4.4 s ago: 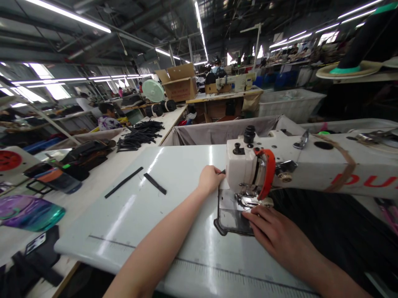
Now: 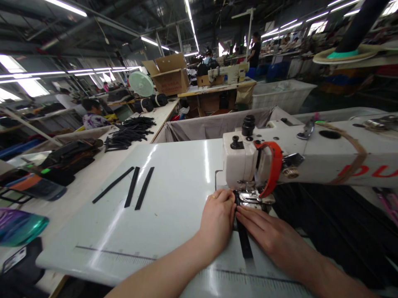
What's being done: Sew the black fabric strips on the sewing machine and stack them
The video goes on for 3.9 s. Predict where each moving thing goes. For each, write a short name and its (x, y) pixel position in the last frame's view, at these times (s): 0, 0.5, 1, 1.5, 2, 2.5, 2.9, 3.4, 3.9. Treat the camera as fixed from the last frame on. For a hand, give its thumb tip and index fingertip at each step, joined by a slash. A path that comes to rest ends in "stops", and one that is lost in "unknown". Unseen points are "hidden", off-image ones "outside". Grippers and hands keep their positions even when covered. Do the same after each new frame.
black fabric strip: (242, 228) (241, 212) (239, 201) (238, 197) (238, 196) (239, 196) (203, 183) (242, 246) (242, 242)
left hand: (234, 204)/(240, 205) (235, 203)/(242, 205) (236, 205)/(244, 204) (237, 206)/(243, 205) (236, 207)/(241, 201) (235, 207)/(241, 200) (221, 184)/(222, 188) (237, 218)/(242, 211) (237, 217)/(241, 209)
right hand: (259, 228)/(236, 216) (254, 228)/(240, 223) (255, 220)/(240, 213) (253, 215)/(241, 202) (253, 215)/(241, 203) (254, 216)/(241, 204) (254, 218)/(241, 207) (251, 247)/(238, 229) (253, 246)/(240, 228)

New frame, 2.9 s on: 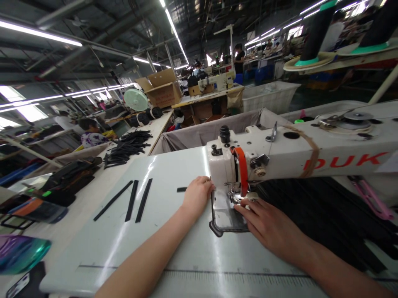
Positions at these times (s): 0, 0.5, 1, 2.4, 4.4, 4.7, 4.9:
black fabric strip: (199, 189) (240, 247) (240, 244) (234, 210) (224, 179) (178, 194) (158, 195)
left hand: (216, 188)/(217, 192) (232, 220)/(236, 211) (232, 218)/(236, 210) (231, 212)/(237, 209) (231, 214)/(225, 190) (178, 215)/(179, 194) (173, 210)/(181, 196)
right hand: (248, 218)/(235, 208) (246, 246)/(233, 229) (249, 244)/(235, 228) (248, 235)/(237, 230) unknown

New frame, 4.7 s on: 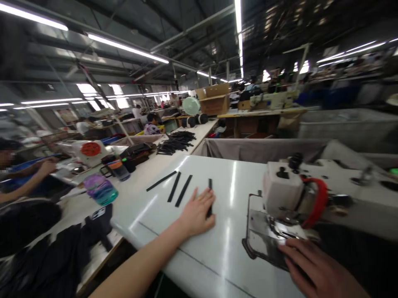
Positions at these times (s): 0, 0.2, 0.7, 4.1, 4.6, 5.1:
black fabric strip: (210, 197) (193, 191) stops
left hand: (214, 216)/(218, 198) (210, 209)/(219, 200) (225, 220)/(229, 217) (139, 262)/(137, 262) (125, 267)/(123, 269) (112, 283)/(106, 276)

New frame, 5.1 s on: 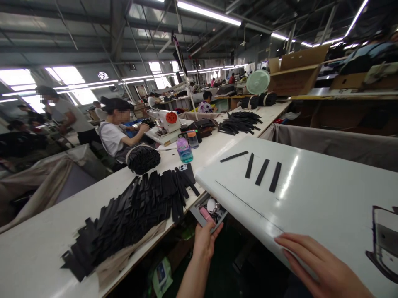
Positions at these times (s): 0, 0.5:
gray drawer of sewing supplies: (208, 212) (198, 223)
left hand: (215, 221)/(209, 215) (197, 239)/(191, 227)
right hand: (279, 253)/(267, 238) (220, 204)/(217, 207)

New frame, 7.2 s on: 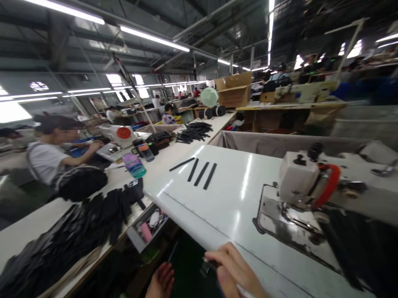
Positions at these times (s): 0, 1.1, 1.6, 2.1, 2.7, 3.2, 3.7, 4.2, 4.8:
black fabric strip: hidden (320, 240) (306, 252) (291, 266) (282, 239) (283, 240) (285, 242) (286, 228) (285, 210)
gray drawer of sewing supplies: (148, 228) (155, 207) hidden hidden hidden hidden hidden hidden hidden
left hand: (155, 270)/(161, 261) (159, 204)/(163, 197) unknown
right hand: (199, 267)/(191, 264) (245, 246)/(237, 235) unknown

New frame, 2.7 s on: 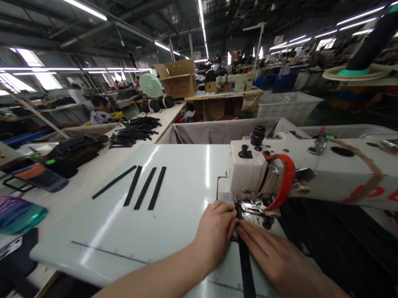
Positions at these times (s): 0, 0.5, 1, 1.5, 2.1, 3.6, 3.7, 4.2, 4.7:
black fabric strip: (244, 255) (245, 253) (248, 256) (245, 236) (241, 210) (236, 202) (232, 197) (247, 248) (246, 245)
left hand: (237, 218)/(242, 222) (239, 218)/(245, 223) (239, 215)/(244, 221) (237, 212)/(243, 217) (238, 213)/(243, 216) (232, 200)/(234, 203) (227, 197)/(227, 196) (237, 223)/(241, 221) (239, 221)/(243, 218)
right hand: (261, 248)/(239, 232) (262, 247)/(238, 231) (261, 244)/(238, 228) (262, 252)/(248, 255) (258, 230)/(240, 223) (260, 231)/(241, 221) (260, 232)/(241, 221) (252, 244)/(237, 232) (252, 242)/(237, 229)

